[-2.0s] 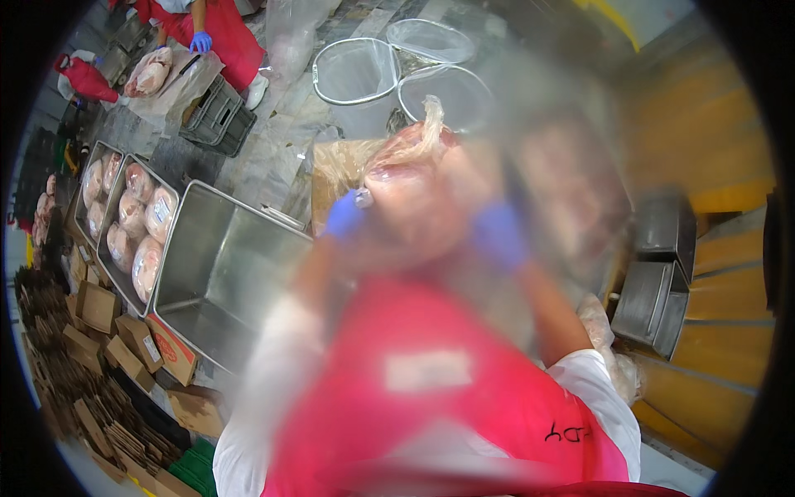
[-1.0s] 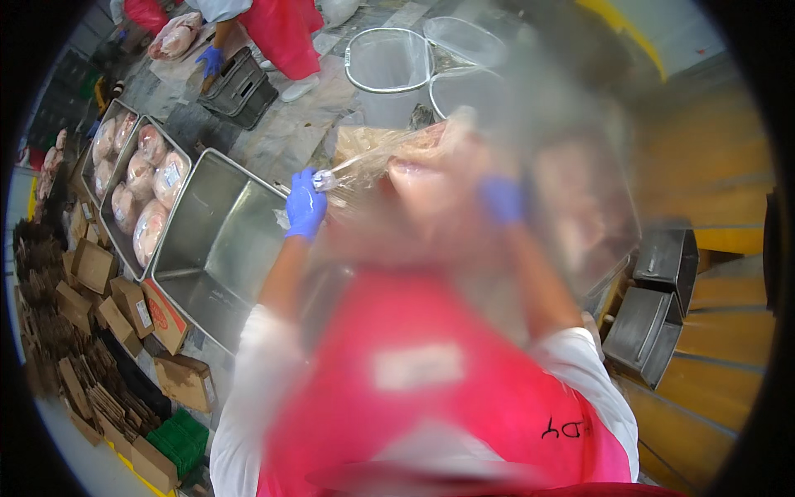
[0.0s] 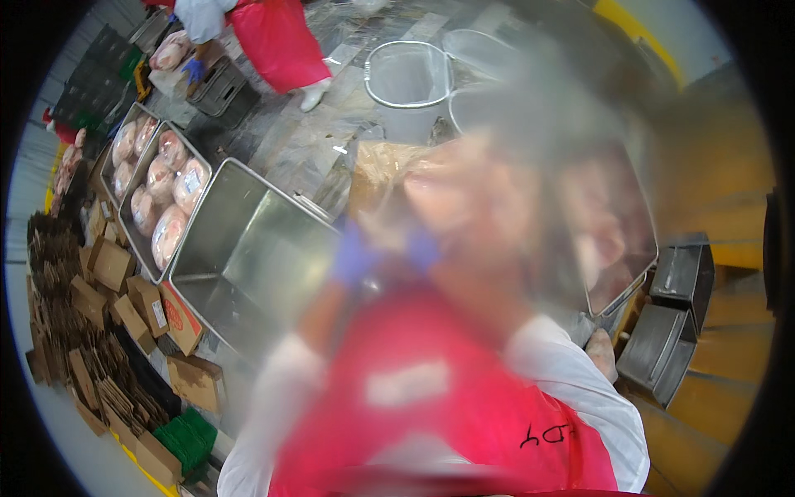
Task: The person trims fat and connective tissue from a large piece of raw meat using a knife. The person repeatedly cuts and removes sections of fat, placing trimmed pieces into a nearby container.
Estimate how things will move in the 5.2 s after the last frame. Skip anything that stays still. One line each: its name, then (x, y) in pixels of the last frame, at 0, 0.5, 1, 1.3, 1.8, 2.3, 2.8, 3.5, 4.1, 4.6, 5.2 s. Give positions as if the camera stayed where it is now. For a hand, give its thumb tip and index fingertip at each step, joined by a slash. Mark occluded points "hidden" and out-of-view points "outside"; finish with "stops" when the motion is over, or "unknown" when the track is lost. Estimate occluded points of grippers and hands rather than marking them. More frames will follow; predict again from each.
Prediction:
torn piece of clear plastic: (385, 239) (405, 265) hidden hidden hidden hidden hidden hidden hidden hidden hidden
steel cart of raw meat: (602, 224) (602, 224) (602, 224) (602, 224) (602, 224) (602, 225) (594, 226) (590, 243) (587, 268) (598, 290) (598, 290)
plastic-covered cardboard work stand: (429, 199) (429, 199) (429, 199) (429, 199) (429, 199) (429, 199) (429, 199) (429, 199) (429, 199) (437, 220) (446, 215)
left hand: (394, 247)/(365, 218) (399, 229)/(388, 219) (385, 225)/(378, 217) (373, 210)/(363, 199) (312, 275)/(295, 267) (286, 395)/(274, 394) (297, 350)/(287, 350) (295, 357)/(287, 355) (268, 346)/(263, 346) (339, 254)/(335, 256) (373, 248)/(362, 254)
right hand: (403, 233)/(408, 233) (415, 265)/(410, 252) (514, 315)/(511, 323) (517, 374)/(517, 379) (538, 344)/(539, 347) (578, 318)/(590, 305) (583, 304)/(585, 305) (548, 322)/(553, 318) (521, 337)/(531, 334) (533, 300)/(542, 297) (533, 246)/(531, 252)

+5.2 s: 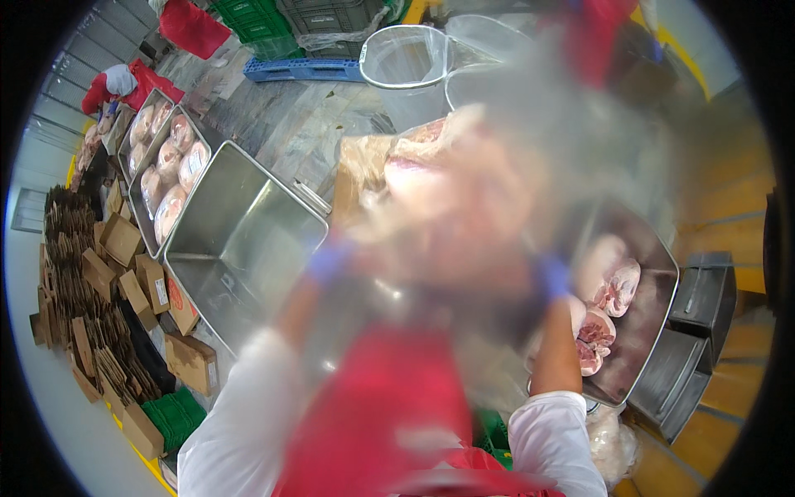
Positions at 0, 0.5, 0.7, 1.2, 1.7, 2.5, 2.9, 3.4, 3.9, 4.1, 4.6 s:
large raw pork leg: (457, 193) (445, 211) (432, 211) (431, 209) (431, 209) (463, 216) (439, 191) (438, 203) (438, 206) (430, 201) (428, 203)
left hand: (355, 241)/(346, 248) (340, 245)/(328, 246) (334, 244)/(317, 242) (304, 277)/(281, 262) (303, 316)/(285, 308) (452, 188)/(448, 171) (417, 194)/(410, 182) (409, 166)/(411, 163) (402, 192)/(403, 184) (387, 202)/(391, 194) (362, 192)/(367, 197)
right hand: (539, 253)/(537, 260) (526, 267)/(524, 282) (516, 281)/(518, 293) (497, 306)/(518, 294) (498, 282)/(508, 277) (477, 238)/(490, 229) (444, 197)/(457, 198) (466, 205)/(478, 203) (464, 218)/(478, 203) (441, 229)/(450, 208) (465, 253)/(467, 247)

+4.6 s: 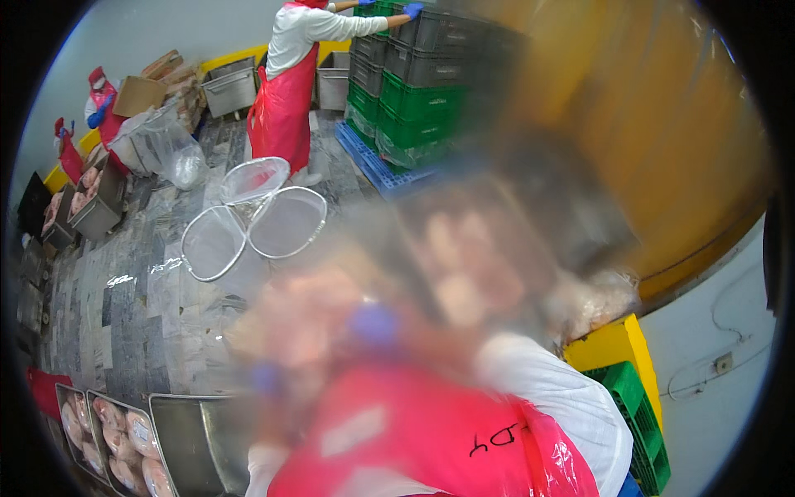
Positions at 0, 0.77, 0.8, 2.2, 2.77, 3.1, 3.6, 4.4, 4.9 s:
large raw pork leg: (311, 326) (321, 325) (326, 322) (327, 321) (334, 319) (322, 324) (323, 324) (322, 327) (332, 322)
clear plastic bag: hidden (293, 378) (299, 374) (334, 343) (340, 338) (327, 334) (332, 330) (332, 343) (340, 337)
left hand: (267, 357)/(273, 357) (275, 376)/(281, 374) (274, 376)/(281, 374) (328, 360)/(320, 354) (333, 358)/(326, 351) (340, 352)/(333, 343) (329, 352)/(326, 353) (342, 366)/(331, 360) (329, 360)/(323, 355)
right hand: (356, 329)/(354, 325) (390, 320)/(398, 322) (391, 321)/(401, 323) (360, 304)/(354, 280) (339, 262)/(337, 251) (326, 308)/(338, 296) (330, 285)/(326, 288) (340, 300)/(342, 307) (357, 306)/(359, 267)

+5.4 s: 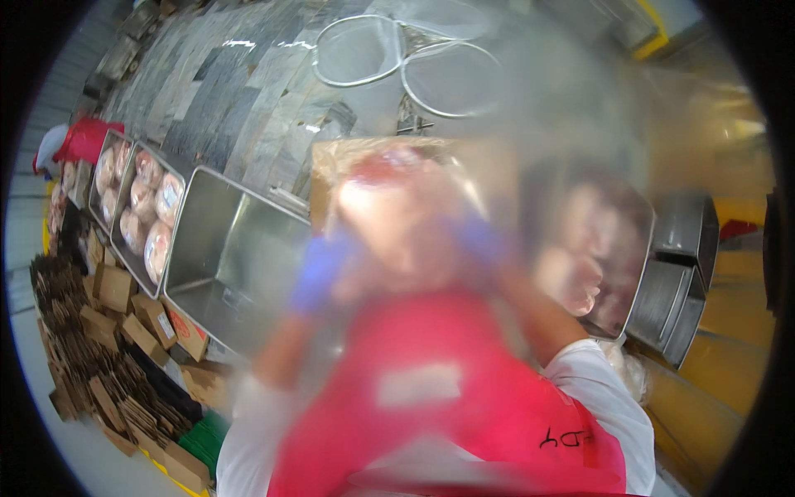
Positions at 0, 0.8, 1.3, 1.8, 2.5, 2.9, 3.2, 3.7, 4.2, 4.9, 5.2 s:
large raw pork leg: (397, 211) (383, 179) (377, 195) (392, 190) (388, 194) (403, 194) (395, 199) (402, 190) (400, 192) (401, 197) (404, 199)
clear plastic bag: (391, 230) (380, 201) (366, 212) (386, 202) (376, 205) (393, 205) (388, 207) (394, 202) stops
left hand: (343, 243)/(352, 257) (366, 237)/(375, 243) (316, 296)/(321, 296) (343, 199)/(339, 205) (355, 230)/(356, 232) (354, 242)/(357, 241) (350, 231)/(357, 225) (355, 238)/(357, 236) (337, 223)/(346, 221) (340, 204)/(355, 205) (338, 209)/(354, 208)
right hand: (436, 216)/(452, 189) (430, 201)/(428, 155) (426, 223)/(426, 204) (448, 142)/(450, 136) (388, 120)/(394, 117) (449, 166)/(457, 167) (457, 198)/(460, 202) (466, 221)/(467, 222) (463, 201)/(467, 200) (409, 122)/(404, 134) (413, 120)/(404, 132)

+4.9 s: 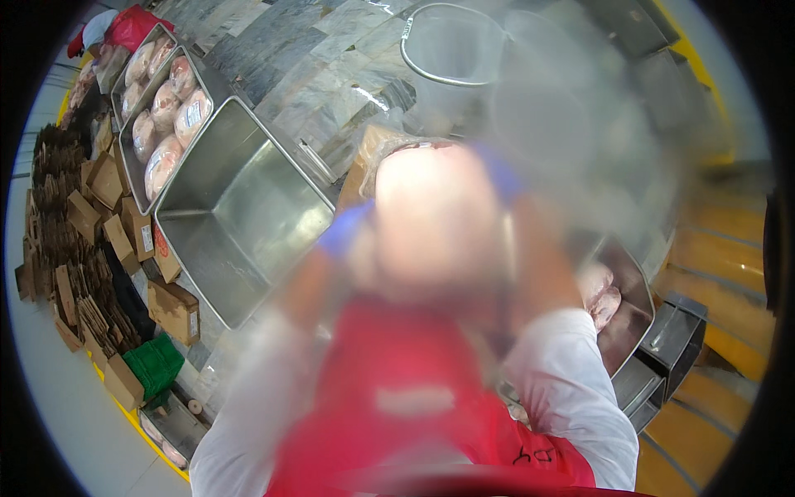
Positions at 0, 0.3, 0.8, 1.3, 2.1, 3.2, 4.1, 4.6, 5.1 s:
large raw pork leg: (437, 217) (440, 221) (434, 238) (438, 280) (414, 238) (426, 251) (423, 246) (451, 267) (447, 246)
clear plastic bag: (425, 211) (428, 212) (423, 185) (432, 264) (410, 216) (432, 218) (427, 206) (465, 235) (453, 247)
left hand: (374, 200)/(387, 205) (369, 202)/(384, 205) (352, 201)/(368, 196) (368, 214)/(376, 215) (368, 186)/(352, 175) (404, 191)/(404, 189) (414, 189)/(415, 175) (393, 217)/(395, 206) (401, 243)/(389, 235)
right hand: (478, 144)/(466, 152) (483, 145)/(467, 151) (497, 181)/(490, 162) (487, 286)/(508, 277) (459, 229)/(461, 224) (451, 245)/(475, 228) (459, 176)/(462, 156) (557, 227)/(548, 237) (526, 256)/(527, 255)

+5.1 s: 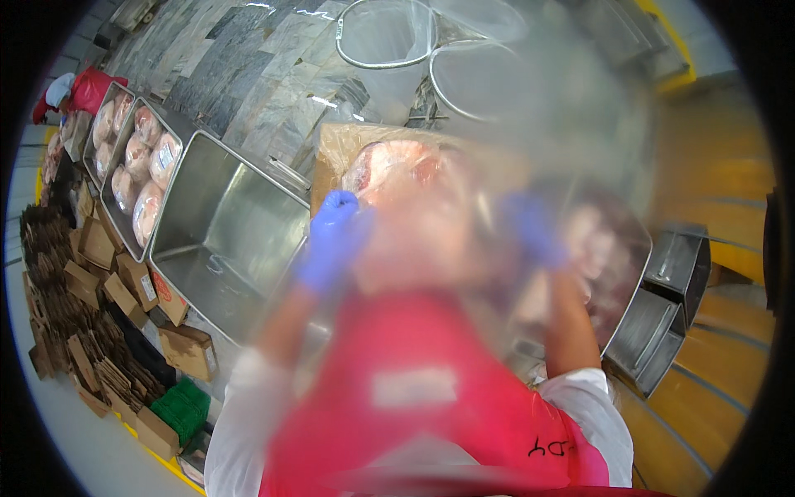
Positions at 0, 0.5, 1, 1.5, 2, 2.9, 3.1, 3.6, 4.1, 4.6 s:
large raw pork leg: (416, 211) (400, 210) (408, 212) (407, 212) (404, 212) (417, 208) (413, 206) (424, 195) (417, 177) (393, 183)
clear plastic bag: (422, 211) (400, 210) (408, 212) (401, 222) (398, 219) (407, 215) (407, 214) (420, 205) (413, 189) (390, 192)
left hand: (372, 218)/(360, 214) (412, 258)/(398, 246) (386, 201)/(375, 164) (405, 272)/(412, 253) (400, 245)/(373, 201) (428, 264)/(431, 234) (433, 261)/(438, 235) (443, 250)/(456, 230) (416, 253)/(396, 205) (417, 236)/(365, 187)
right hand: (495, 203)/(499, 204) (409, 136)/(412, 142) (415, 216)/(425, 219) (433, 207)/(444, 187) (405, 176)/(409, 167) (401, 166)/(414, 160) (416, 175)/(430, 179) (404, 207)/(429, 189) (394, 207)/(414, 186) (350, 207)/(363, 202)

